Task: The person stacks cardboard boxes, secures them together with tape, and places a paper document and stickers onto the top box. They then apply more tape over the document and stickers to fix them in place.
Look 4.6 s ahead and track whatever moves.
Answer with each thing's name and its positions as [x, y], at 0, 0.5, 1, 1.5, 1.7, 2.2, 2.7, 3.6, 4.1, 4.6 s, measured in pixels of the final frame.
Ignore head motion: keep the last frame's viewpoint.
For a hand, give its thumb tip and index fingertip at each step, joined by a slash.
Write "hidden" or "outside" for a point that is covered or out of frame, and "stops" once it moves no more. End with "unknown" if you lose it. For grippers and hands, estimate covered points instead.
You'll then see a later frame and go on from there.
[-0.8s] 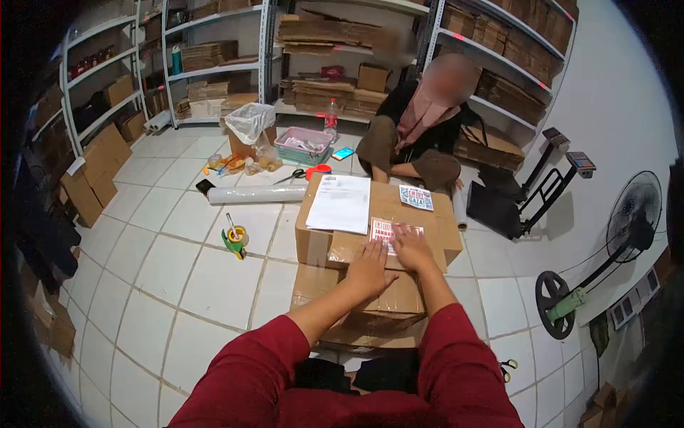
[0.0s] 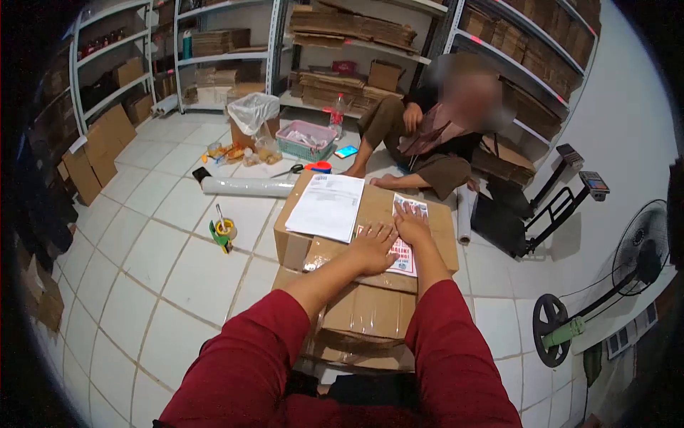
orange tape roll in yellow-green dispenser: hidden hidden hidden [449, 406] [449, 406] [449, 406] [449, 406] [443, 393] [456, 417] [452, 413]
left hand: [396, 257]/[394, 233] [384, 275]/[382, 249] [288, 290]/[282, 279] [281, 319]/[282, 316] [276, 316]/[271, 305] [268, 301]/[279, 297] [270, 302]/[275, 301] [271, 312]/[269, 314] [268, 309]/[270, 310] [268, 307]/[268, 307]
right hand: [397, 216]/[398, 203] [398, 261]/[407, 244] [426, 328]/[423, 321] [413, 345]/[414, 338] [424, 343]/[425, 336] [435, 340]/[425, 333] [439, 340]/[426, 335] [436, 393]/[447, 385] [462, 406]/[467, 407] [458, 406]/[470, 402]

